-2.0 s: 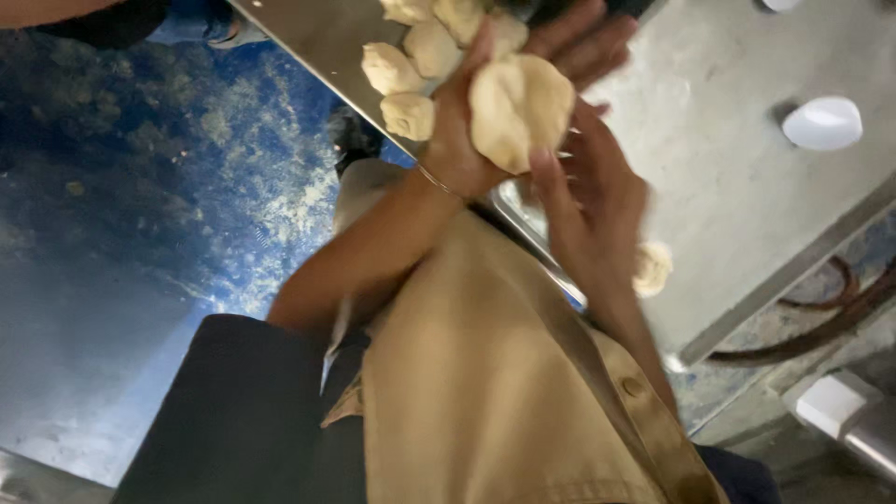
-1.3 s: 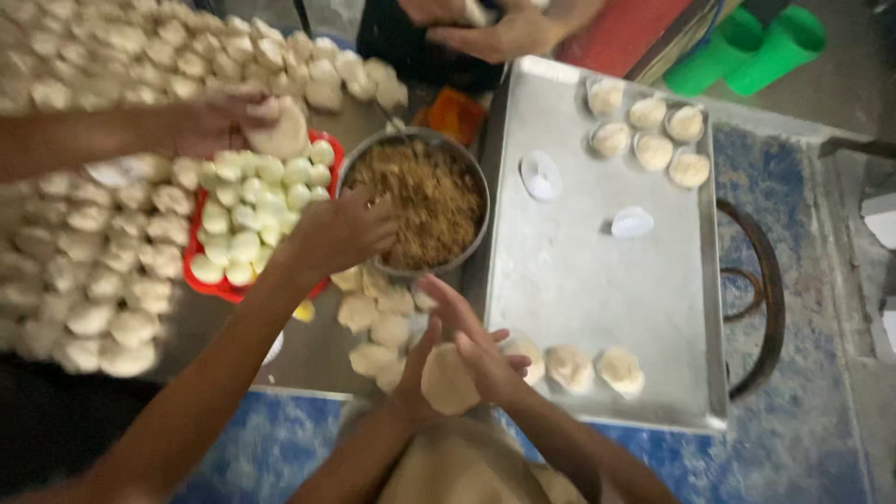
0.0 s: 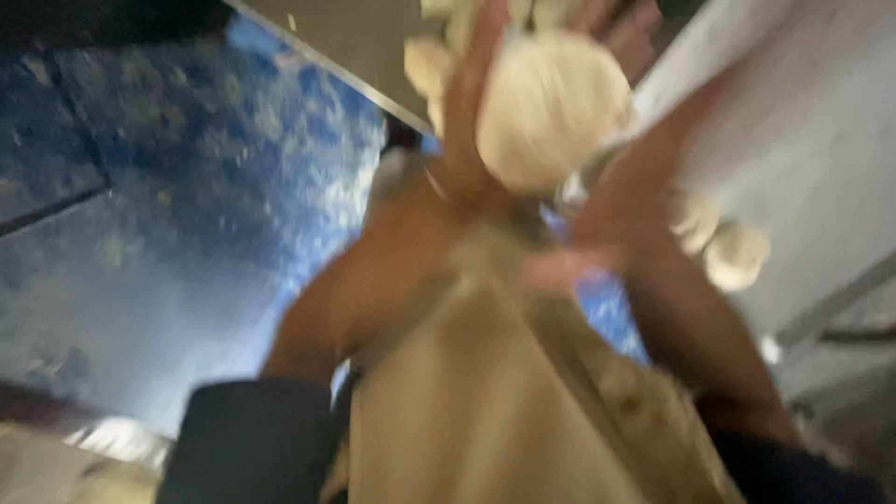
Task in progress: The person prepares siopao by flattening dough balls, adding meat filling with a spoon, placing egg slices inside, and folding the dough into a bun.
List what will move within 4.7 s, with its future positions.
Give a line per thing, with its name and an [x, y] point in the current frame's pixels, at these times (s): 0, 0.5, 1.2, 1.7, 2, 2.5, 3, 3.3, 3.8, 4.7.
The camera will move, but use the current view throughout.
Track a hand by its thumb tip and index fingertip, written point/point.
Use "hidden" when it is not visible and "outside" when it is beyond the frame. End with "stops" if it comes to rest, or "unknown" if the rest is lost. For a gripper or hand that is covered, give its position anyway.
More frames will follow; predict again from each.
flattened dough wrapper: [552, 109] [531, 128] [547, 121] [560, 105] [570, 107] [638, 128] [628, 118] [657, 186] [654, 92] [562, 97]
left hand: [472, 17]/outside outside outside/[632, 53] outside/[652, 36] outside/[659, 32] outside [643, 127]/outside [722, 270]/[822, 82] outside [564, 103]/[578, 61]
right hand: [509, 228]/[560, 114] [556, 123]/outside [672, 141]/outside outside [516, 212]/outside [616, 130]/[655, 74] [610, 124]/[614, 64] [625, 114]/[627, 67] [677, 90]/[705, 64] [586, 105]/[607, 58]

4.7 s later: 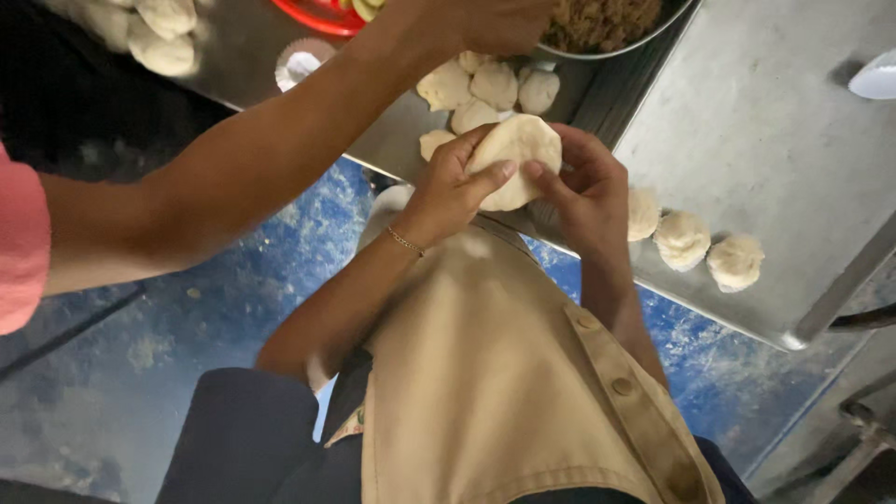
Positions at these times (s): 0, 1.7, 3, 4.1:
flattened dough wrapper: [512, 161] [331, 209] [395, 170] [525, 174]
left hand: [514, 166]/[521, 131] [480, 111]/[500, 70] [392, 171]/[384, 145] [723, 81]/[726, 74]
right hand: [532, 165]/[542, 126] [418, 231]/[428, 220] [534, 174]/[541, 147] [813, 252]/[871, 226]

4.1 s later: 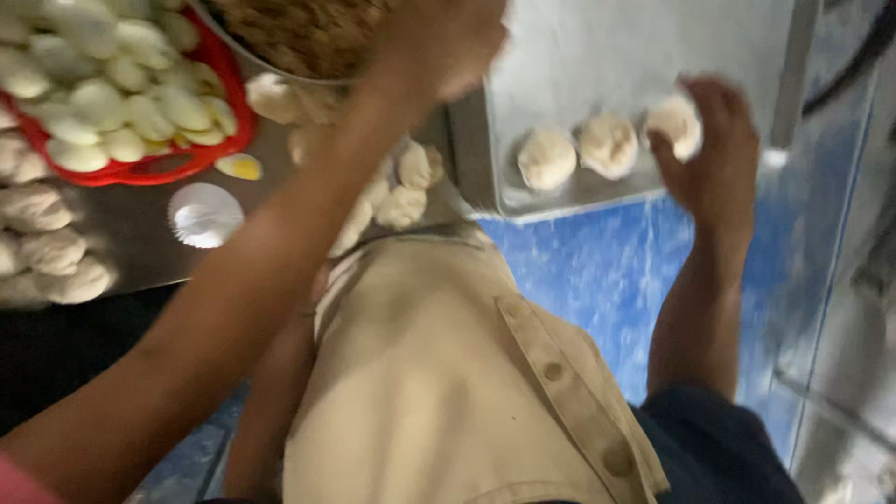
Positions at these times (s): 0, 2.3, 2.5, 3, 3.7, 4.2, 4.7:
flattened dough wrapper: [347, 228] [428, 174] [437, 178] [455, 169] [471, 109] [464, 106] [452, 99]
metal spoon: hidden hidden hidden hidden outside [511, 56] [491, 80]
scoop of brown meat filling: hidden hidden hidden hidden hidden [471, 51] [450, 106]
left hand: [464, 43]/[461, 35] [426, 169]/[431, 154] [435, 177]/[434, 156] [450, 167]/[454, 146] [413, 87]/[457, 75] [387, 88]/[455, 68] [405, 83]/[448, 66]
right hand: [651, 145]/[680, 95] outside outside outside outside [567, 65]/[562, 56] [556, 82]/[546, 79]

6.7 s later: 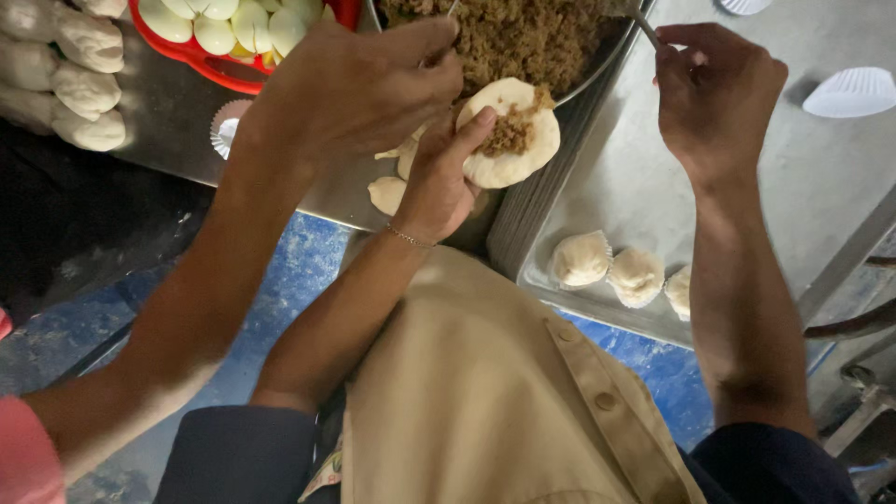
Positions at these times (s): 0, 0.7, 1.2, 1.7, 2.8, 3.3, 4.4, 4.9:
flattened dough wrapper: [508, 133] [524, 123] [509, 92] [507, 64] [384, 218] [275, 278] [256, 258] [255, 260]
metal spoon: [634, 14] [586, 47] [567, 21] [590, 22] [438, 75] [319, 204] stops
scoop of brown meat filling: [510, 133] [518, 124] [510, 94] [499, 57] [380, 215] [272, 275] [254, 255] [252, 256]
boiled egg half: hidden hidden hidden hidden hidden [174, 197] [117, 299] [86, 294]
left hand: [483, 115]/[504, 97] [486, 92]/[525, 82] [501, 79]/[508, 57] [510, 67]/[501, 21] [385, 220]/[379, 186] [266, 283]/[264, 252] [250, 262]/[255, 231] [246, 258]/[253, 234]
right hand: [675, 50]/[662, 33] [621, 141]/[617, 127] [612, 112]/[610, 92] [638, 83]/[635, 72] [570, 91]/[569, 82] [339, 108]/[351, 78] [344, 210]/[340, 171] [333, 202]/[346, 176]

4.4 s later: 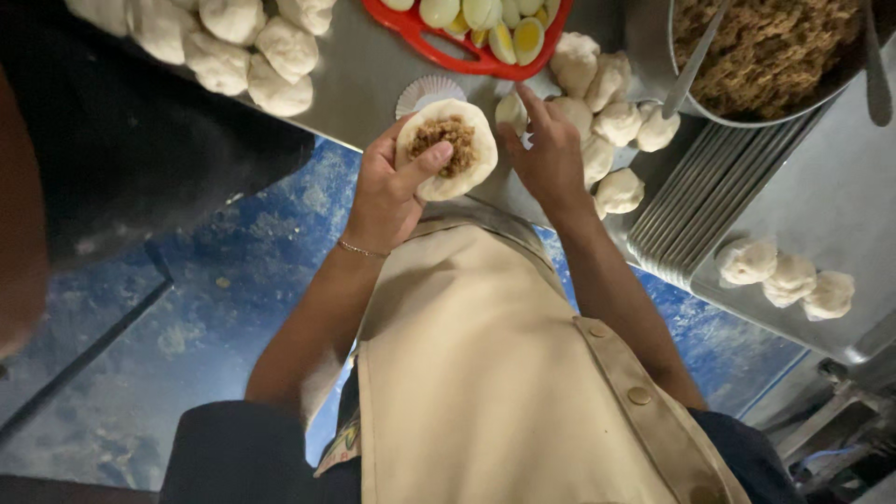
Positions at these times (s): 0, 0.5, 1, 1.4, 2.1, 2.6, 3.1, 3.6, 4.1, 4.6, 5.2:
flattened dough wrapper: [447, 148] [442, 151] [436, 153] [438, 152] [468, 139] [462, 138] [459, 147] [471, 160] [440, 168] [430, 165] [438, 165]
scoop of brown meat filling: [445, 144] [440, 145] [434, 148] [438, 146] [477, 124] [470, 126] [468, 139] [463, 151] [448, 164] [440, 159] [451, 159]
white boiled egg slice: [521, 112] [527, 107] [516, 115] [525, 105] [466, 146] [458, 138] [456, 151] [465, 166] [430, 176] [419, 173] [430, 174]
small boiled egg piece: hidden hidden hidden hidden hidden hidden [526, 145] [482, 152] [445, 157] [433, 155] [443, 154]
boiled egg half: [510, 113] [471, 98] [471, 98] [471, 98] [471, 98] [471, 98] [471, 98] [471, 98] [471, 98] [479, 90] [497, 127]
left hand: [445, 150]/[450, 118] [439, 145]/[444, 121] [431, 145]/[438, 124] [433, 144]/[442, 123] [444, 127]/[476, 113] [470, 144]/[472, 110] [470, 162]/[466, 114] [484, 183]/[485, 129] [444, 164]/[448, 135] [429, 161]/[435, 133] [440, 161]/[444, 135]
right hand: [502, 129]/[519, 82] [493, 116]/[521, 90] [506, 119]/[527, 108] [524, 113]/[537, 104] [467, 162]/[472, 153] [485, 172]/[478, 150] [529, 153]/[536, 144] [488, 173]/[482, 153] [520, 121]/[528, 103] [487, 103]/[512, 84] [501, 118]/[521, 103]

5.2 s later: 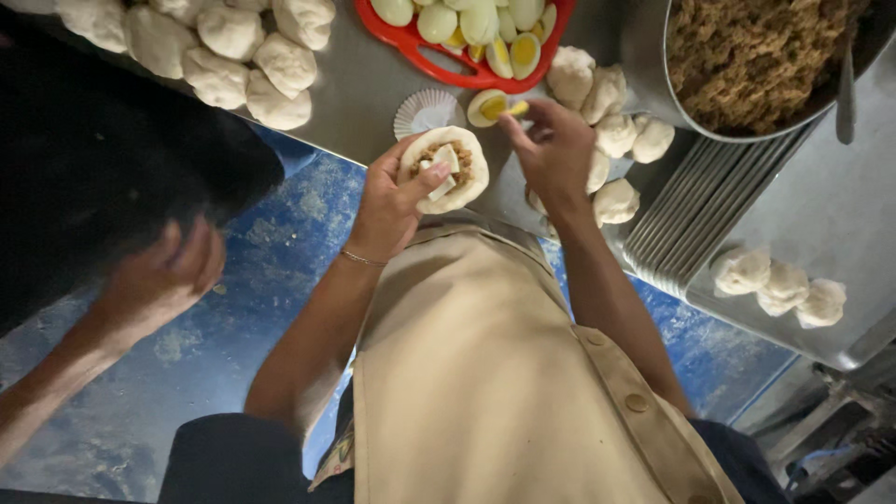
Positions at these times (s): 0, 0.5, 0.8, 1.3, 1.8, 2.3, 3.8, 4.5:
flattened dough wrapper: [442, 169] [518, 168] [536, 179] [565, 204] [565, 213] [564, 212] [541, 171] [530, 179]
scoop of brown meat filling: [455, 164] [512, 159] [523, 166] [588, 210] [581, 212] [551, 197] [542, 155] [539, 170]
white boiled egg slice: [434, 179] [486, 182] [522, 184] [545, 208] [547, 216] [546, 208] [527, 162] [517, 170]
boiled egg slice with yolk: [514, 109] [534, 175] [544, 179] [573, 200] [577, 211] [578, 209] [553, 178] hidden
left hand: [444, 166]/[447, 140] [515, 164]/[530, 142] [553, 197]/[556, 153] [567, 215]/[588, 174] [576, 225]/[602, 179] [582, 235]/[591, 178] [546, 188]/[547, 132] [535, 194]/[547, 148]
right hand: [504, 121]/[524, 106] [528, 203]/[548, 152] [540, 224]/[561, 159] [604, 246]/[610, 177] [609, 229]/[634, 187] [599, 233]/[625, 187] [560, 205]/[584, 179] [537, 207]/[565, 155]

